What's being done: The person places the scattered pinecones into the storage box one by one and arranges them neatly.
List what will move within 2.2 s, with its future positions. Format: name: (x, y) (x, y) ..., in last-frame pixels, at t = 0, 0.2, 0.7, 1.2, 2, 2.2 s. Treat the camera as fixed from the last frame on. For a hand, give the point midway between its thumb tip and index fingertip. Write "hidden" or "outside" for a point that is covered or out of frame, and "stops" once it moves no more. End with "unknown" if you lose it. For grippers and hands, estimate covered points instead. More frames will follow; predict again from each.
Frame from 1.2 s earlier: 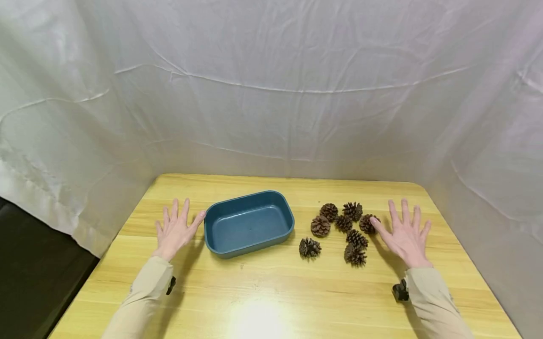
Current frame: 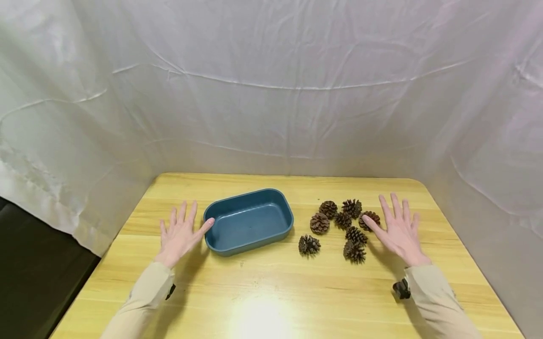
left hand: (205, 210) (209, 213) (216, 210) (212, 216) (210, 229) (210, 230)
right hand: (377, 205) (370, 206) (344, 213) (329, 223) (319, 237) (317, 238)

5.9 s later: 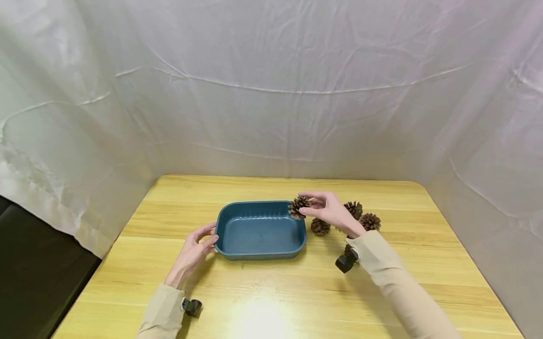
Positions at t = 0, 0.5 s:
brown pinecone: (299, 208) (281, 202)
right hand: (301, 201) (283, 199)

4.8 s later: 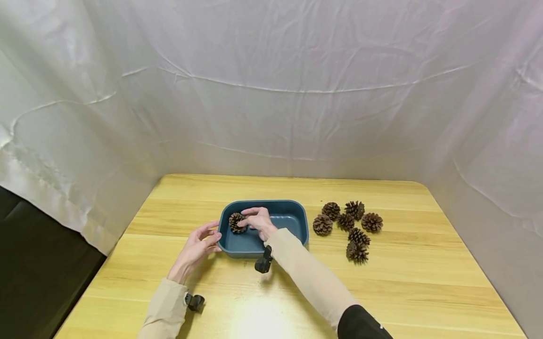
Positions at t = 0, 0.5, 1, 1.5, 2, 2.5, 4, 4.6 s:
right hand: (240, 218) (241, 217) (242, 215) (242, 215) (244, 212) (248, 209) (298, 207) (325, 215)

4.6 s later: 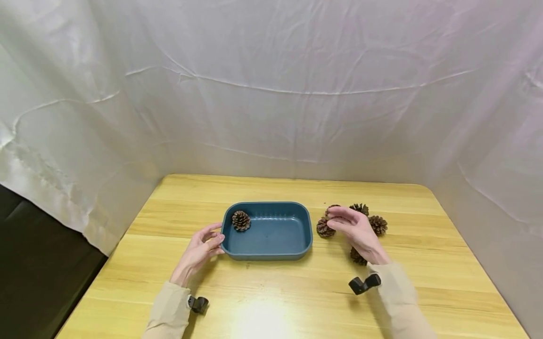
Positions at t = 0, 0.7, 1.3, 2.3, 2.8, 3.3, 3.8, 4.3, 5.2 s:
brown pinecone: (359, 256) (359, 256) (359, 256) (361, 257) (360, 257) (359, 257) (359, 257) (359, 255) (360, 241)
right hand: (329, 218) (361, 228) (376, 244) (369, 252) (369, 255) (367, 255) (365, 256) (365, 253) (364, 239)

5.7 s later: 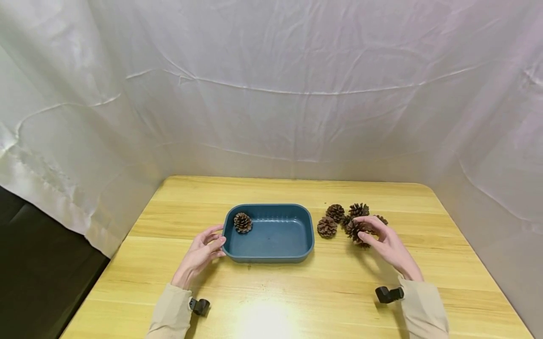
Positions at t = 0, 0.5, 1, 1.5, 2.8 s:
brown pinecone: (356, 231) (345, 219) (328, 211) (311, 208) (270, 206)
right hand: (358, 226) (348, 215) (330, 212) (312, 208) (272, 203)

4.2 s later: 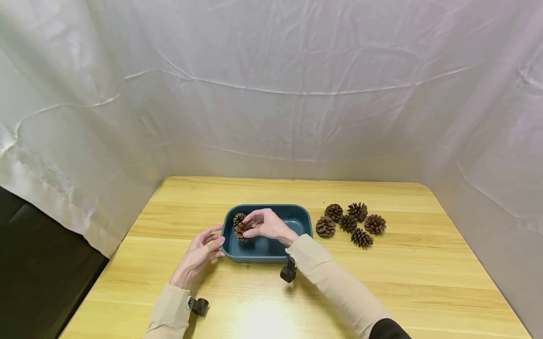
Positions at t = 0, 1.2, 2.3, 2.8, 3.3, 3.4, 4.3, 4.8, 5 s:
brown pinecone: (243, 232) (244, 243) stops
right hand: (245, 230) (243, 239) (243, 239) (243, 238) (243, 238) (243, 238) (247, 233) (255, 228) (259, 226)

